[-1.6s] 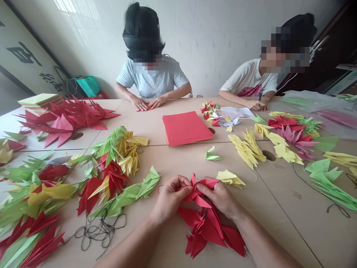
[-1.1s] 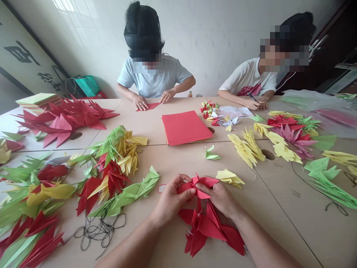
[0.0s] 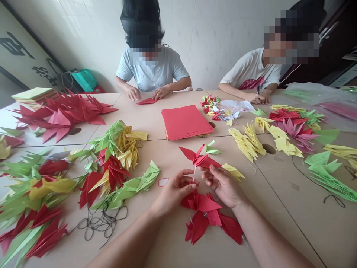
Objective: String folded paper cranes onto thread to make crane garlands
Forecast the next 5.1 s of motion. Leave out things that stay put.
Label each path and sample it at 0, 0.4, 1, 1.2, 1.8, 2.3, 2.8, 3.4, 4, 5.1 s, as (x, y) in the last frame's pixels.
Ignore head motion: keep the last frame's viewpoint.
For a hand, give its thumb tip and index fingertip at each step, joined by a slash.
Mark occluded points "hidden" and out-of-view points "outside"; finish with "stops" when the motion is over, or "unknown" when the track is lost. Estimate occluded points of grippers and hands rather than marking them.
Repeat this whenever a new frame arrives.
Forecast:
red paper crane garland: (205, 203) (195, 188) (203, 187) (204, 187) (200, 182) (199, 187) (195, 194) (197, 206) (197, 196) (200, 209)
left hand: (198, 184)/(195, 174) (183, 169)/(180, 166) (192, 178)/(186, 170) (197, 187)/(194, 175) (191, 183)/(190, 172) (192, 186)/(196, 173) (186, 185)/(191, 175) (191, 206)/(190, 199) (190, 206)/(193, 201) (206, 221)/(194, 221)
right hand: (209, 165)/(201, 170) (198, 183)/(191, 176) (201, 169)/(201, 156) (197, 177)/(197, 158) (197, 180)/(193, 163) (196, 180)/(194, 164) (204, 205)/(208, 181) (202, 211)/(195, 202) (207, 202)/(204, 192) (201, 220)/(204, 224)

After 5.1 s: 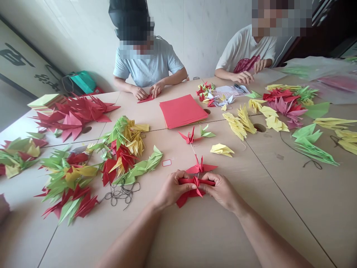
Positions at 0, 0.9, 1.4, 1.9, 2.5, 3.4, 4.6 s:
red paper crane garland: (195, 177) (195, 176) (195, 176) (198, 168) (193, 166) stops
left hand: (199, 184)/(191, 186) (196, 180)/(189, 178) (193, 176)/(187, 173) (200, 188)/(189, 161) (193, 179)/(183, 156) (198, 180)/(196, 170) (197, 186)/(195, 186)
right hand: (195, 184)/(199, 188) (198, 178)/(198, 183) (196, 180)/(198, 185) (205, 169)/(207, 176) (204, 170)/(201, 162) (203, 179)/(198, 170) (206, 178)/(200, 167)

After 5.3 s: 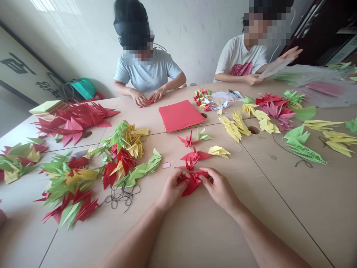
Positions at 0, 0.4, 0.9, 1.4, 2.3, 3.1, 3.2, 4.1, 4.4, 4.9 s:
left hand: (189, 180)/(189, 178) (196, 183)/(192, 182) (195, 180)/(187, 181) (196, 182)/(189, 179) (195, 180)/(189, 179) (186, 170)/(183, 171) (189, 173)/(186, 171) (193, 180)/(191, 169) (196, 183)/(193, 170) (191, 179)/(191, 169)
right hand: (200, 175)/(198, 170) (194, 180)/(198, 185) (196, 179)/(203, 183) (195, 180)/(194, 180) (195, 178)/(197, 186) (195, 182)/(195, 184) (195, 180)/(196, 184) (201, 171)/(197, 171) (197, 180)/(193, 175) (202, 176)/(198, 175)

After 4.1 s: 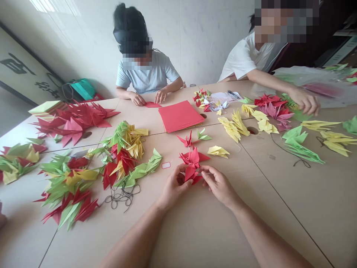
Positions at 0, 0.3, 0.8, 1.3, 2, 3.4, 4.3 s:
left hand: (193, 180)/(191, 169) (196, 183)/(193, 170) (191, 179)/(190, 168) (189, 182)/(191, 170) (196, 183)/(193, 172) (199, 187)/(189, 180) (197, 186)/(188, 180)
right hand: (201, 171)/(197, 171) (197, 179)/(193, 175) (201, 176)/(198, 175) (201, 180)/(196, 182) (193, 184)/(197, 189) (195, 183)/(198, 188) (194, 183)/(195, 190)

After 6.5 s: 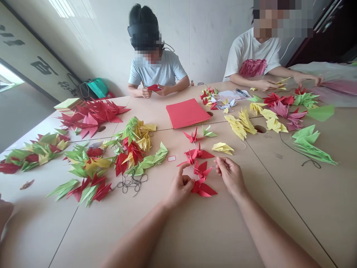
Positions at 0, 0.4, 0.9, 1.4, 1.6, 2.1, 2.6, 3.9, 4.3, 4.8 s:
red paper crane garland: (199, 165) (200, 172) (198, 175) (197, 177) (197, 180) (189, 184) (191, 179) (187, 200) stops
left hand: (195, 181)/(191, 166) (193, 195)/(189, 175) (193, 201)/(190, 185) (191, 201)/(189, 188) (188, 200)/(188, 189) (169, 205)/(172, 197) (163, 196)/(165, 192) (155, 195)/(157, 190) (157, 193)/(160, 189) (159, 194)/(160, 190)
right hand: (217, 157)/(215, 164) (213, 156)/(211, 156) (210, 156)/(209, 154) (208, 158)/(208, 154) (204, 162)/(205, 154) (204, 174)/(200, 169) (201, 150)/(200, 144) (207, 191)/(200, 193) (215, 178)/(202, 178) (201, 176)/(198, 171)

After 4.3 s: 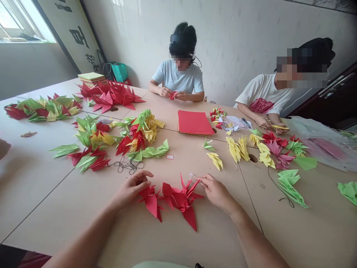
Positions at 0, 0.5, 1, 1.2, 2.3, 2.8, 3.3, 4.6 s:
right hand: (203, 184)/(192, 182) (191, 179)/(189, 174) (195, 179)/(193, 177) (195, 179)/(193, 174) (191, 171)/(191, 168) (191, 172)/(191, 169) (191, 172)/(192, 168) (175, 154)/(175, 151)

